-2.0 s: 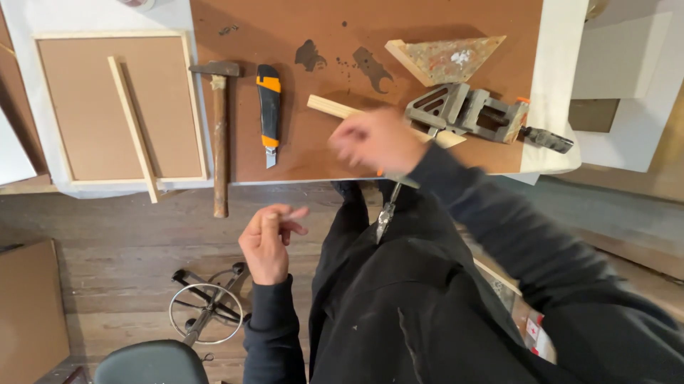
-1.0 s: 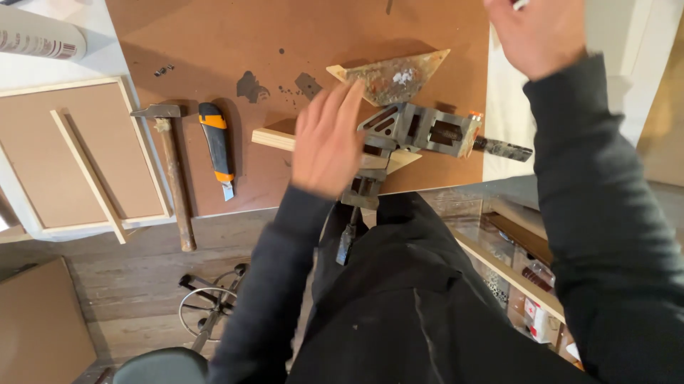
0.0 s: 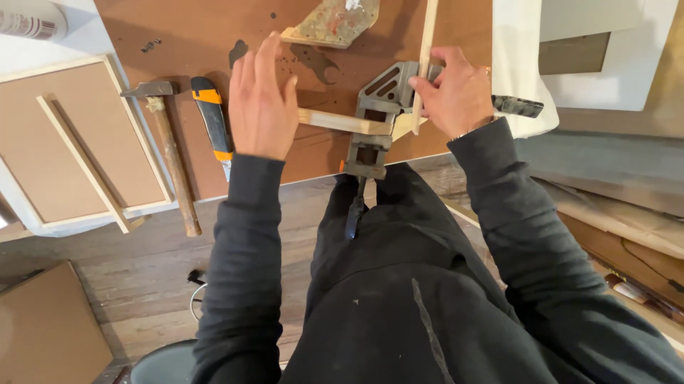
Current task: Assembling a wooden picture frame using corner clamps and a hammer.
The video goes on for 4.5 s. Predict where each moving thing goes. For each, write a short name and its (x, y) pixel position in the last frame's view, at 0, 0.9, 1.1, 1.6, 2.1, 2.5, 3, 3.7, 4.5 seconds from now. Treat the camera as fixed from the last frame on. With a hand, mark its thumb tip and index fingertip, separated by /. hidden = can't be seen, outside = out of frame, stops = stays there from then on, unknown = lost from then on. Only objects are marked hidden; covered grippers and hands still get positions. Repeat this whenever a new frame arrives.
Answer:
paint-stained triangular wooden block: (338, 21) (338, 21) (338, 21) (338, 21) (338, 21) (338, 21) (338, 21) (382, 15) (402, 43)
thick wooden strip: (323, 119) (323, 119) (323, 119) (323, 119) (338, 101) (338, 96) (340, 91) (333, 85) (333, 85)
thin mitered wooden frame strip: (425, 53) (432, 8) (432, 8) (432, 8) (432, 8) (432, 8) (419, 8) (424, 12) (428, 9)
thin mitered wooden frame strip: hidden hidden outside (360, 87) (353, 92) (350, 87) (352, 82) (301, 89) (301, 89)
right hand: (414, 83)/(436, 59) (436, 158)/(442, 145) (437, 166)/(442, 151) (409, 197)/(418, 184) (422, 175)/(429, 163) (441, 14)/(456, 3) outside/(430, 7) outside outside

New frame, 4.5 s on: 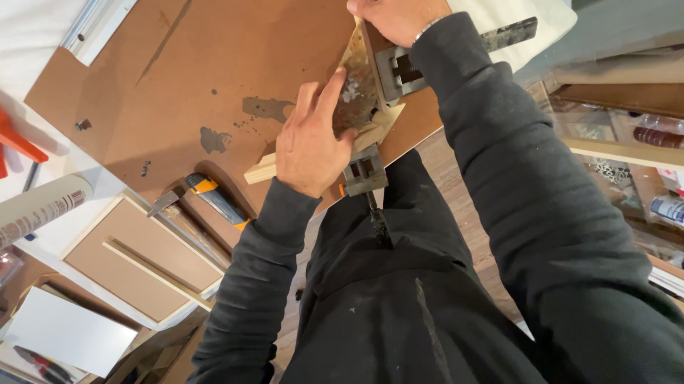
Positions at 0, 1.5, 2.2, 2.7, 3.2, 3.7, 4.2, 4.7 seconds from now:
gray metal corner clamp: (393, 77) (388, 97) (362, 171) (360, 170) (364, 172) (370, 180) stops
paint-stained triangular wooden block: (357, 85) (346, 132) (346, 132) (347, 106) (351, 124) (356, 128) stops
thick wooden strip: (267, 169) (267, 169) (353, 174) (365, 153) (369, 170) stops
thin mitered wooden frame strip: (366, 38) (384, 187) stops
left hand: (349, 134)/(341, 70) (267, 221)/(229, 181) (311, 201)/(268, 158) (367, 131)/(316, 74) (365, 150)/(365, 112) (373, 181)/(371, 150) (369, 181)/(368, 149) (367, 184)/(369, 154)
right hand: (351, 2)/(362, 7) (378, 257)/(384, 231) (379, 258)/(384, 231) (379, 255)/(390, 233) (385, 248)/(397, 231) (389, 253)/(406, 233) (404, 232)/(390, 238) (411, 227)/(389, 245)

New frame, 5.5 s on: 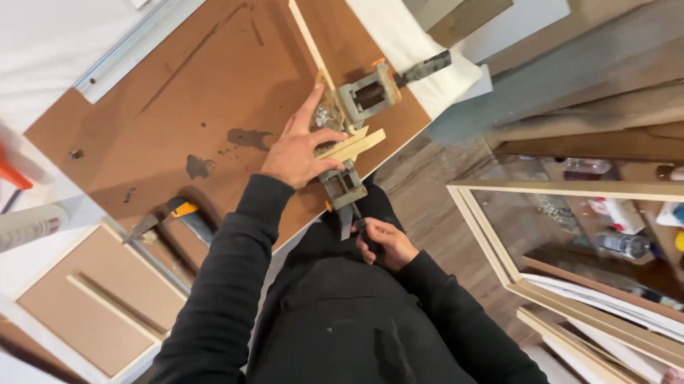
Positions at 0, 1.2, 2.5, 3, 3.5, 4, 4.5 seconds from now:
gray metal corner clamp: (353, 109) (356, 113) (346, 109) (357, 106) (358, 119) (358, 114) (367, 103)
thin mitered wooden frame strip: (316, 55) (316, 55) (320, 96) (334, 101) (342, 114) (344, 115) (306, 48)
left hand: (340, 172)/(344, 141) (332, 152)/(309, 107) (319, 80)/(315, 83) (328, 75)/(327, 73) (339, 74)/(336, 75) (336, 76)/(334, 78) (352, 130)/(339, 87)
right hand: (371, 229)/(355, 233) (425, 104)/(437, 69) (413, 73)/(408, 54) (425, 67)/(418, 50) (427, 76)/(440, 63) (412, 68)/(413, 71) (424, 60)/(413, 50)

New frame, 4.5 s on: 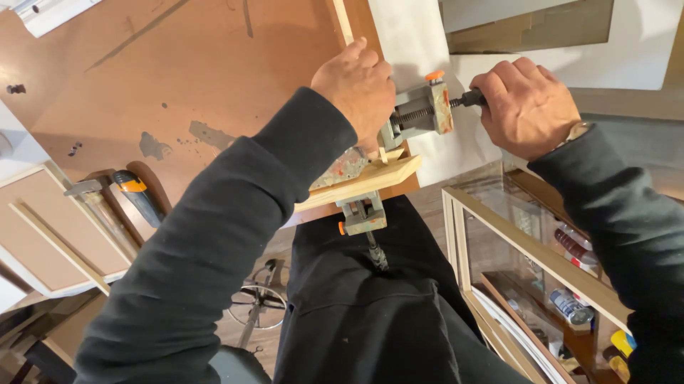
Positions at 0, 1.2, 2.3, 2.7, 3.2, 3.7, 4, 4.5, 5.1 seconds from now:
gray metal corner clamp: (398, 128) (412, 127) (393, 115) (391, 141) stops
thick wooden strip: (353, 187) (353, 187) (353, 187) (353, 187) (343, 197) (342, 193) (328, 194) (325, 190) (315, 178)
thin mitered wooden frame strip: (345, 30) (349, 79) stops
thin mitered wooden frame strip: (294, 197) (294, 197) (302, 200) (305, 206) (305, 204) (305, 200) (304, 203) (299, 202) (294, 192)
left hand: (369, 154)/(371, 90) (313, 150)/(309, 147) (289, 189)/(291, 188) (292, 196)/(294, 190) (292, 195)/(291, 192) (295, 189)/(300, 187) (292, 191)/(297, 187) (289, 189)/(291, 183) (281, 184)/(280, 179)
right hand: (490, 100)/(482, 83) (476, 194)/(491, 182) (382, 237)/(402, 242) (348, 235)/(414, 206) (349, 213)/(382, 193) (347, 212)/(379, 194) (347, 214)/(364, 199) (348, 224)/(364, 204) (366, 252)/(405, 226)

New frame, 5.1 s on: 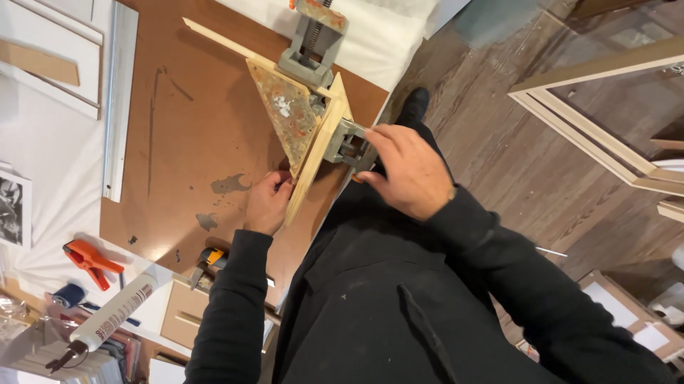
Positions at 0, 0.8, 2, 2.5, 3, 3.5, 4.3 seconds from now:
thick wooden strip: (314, 160) (324, 172) (344, 140) stops
thin mitered wooden frame strip: (293, 177) (300, 190) (297, 194) hidden hidden hidden (293, 179)
left hand: (289, 181)/(290, 178) (292, 194)/(297, 189) (289, 194)/(294, 189) (285, 183)/(277, 191) (410, 169)/(394, 142) (410, 170)/(392, 143) (409, 197)/(392, 204)
right hand: (361, 179)/(369, 132) (333, 181)/(330, 138) (381, 183)/(397, 179) (395, 198)/(407, 183) (399, 197)/(411, 185) (399, 193)/(415, 194) (408, 44)/outside

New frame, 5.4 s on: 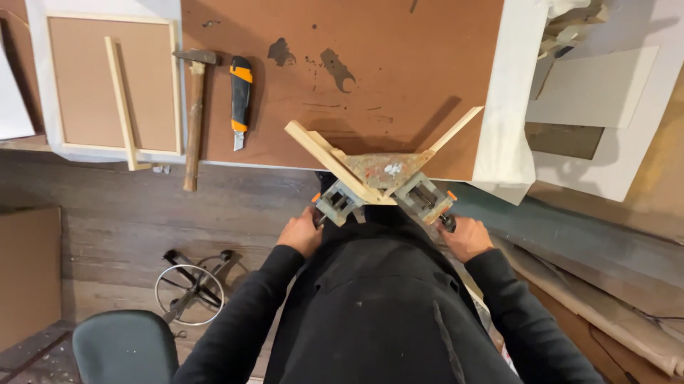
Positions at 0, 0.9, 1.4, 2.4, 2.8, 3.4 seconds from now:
gray metal corner clamp: (393, 194) (392, 105) (389, 87) stops
paint-stained triangular wooden block: (387, 170) (379, 56) stops
thick wooden strip: (329, 162) (322, 55) stops
thin mitered wooden frame strip: (440, 143) (446, 32) stops
thin mitered wooden frame strip: (327, 147) hidden hidden hidden hidden (298, 36)
wooden-handled hammer: (195, 112) (195, 112) (195, 112) (167, 84) (324, 122) (413, 122)
small metal nail: hidden hidden hidden (125, 140) (268, 153) (344, 178)
left hand: (322, 226)/(315, 217) (212, 77)/(210, 74) (201, 24)/(199, 23) (125, 147)/(121, 147) (244, 155)/(238, 146) (328, 175)/(334, 168)
right hand: (436, 226)/(446, 222) (452, 157)/(467, 149) (356, 164)/(364, 160) (163, 160)/(176, 168) (292, 165)/(288, 168) (351, 182)/(349, 185)

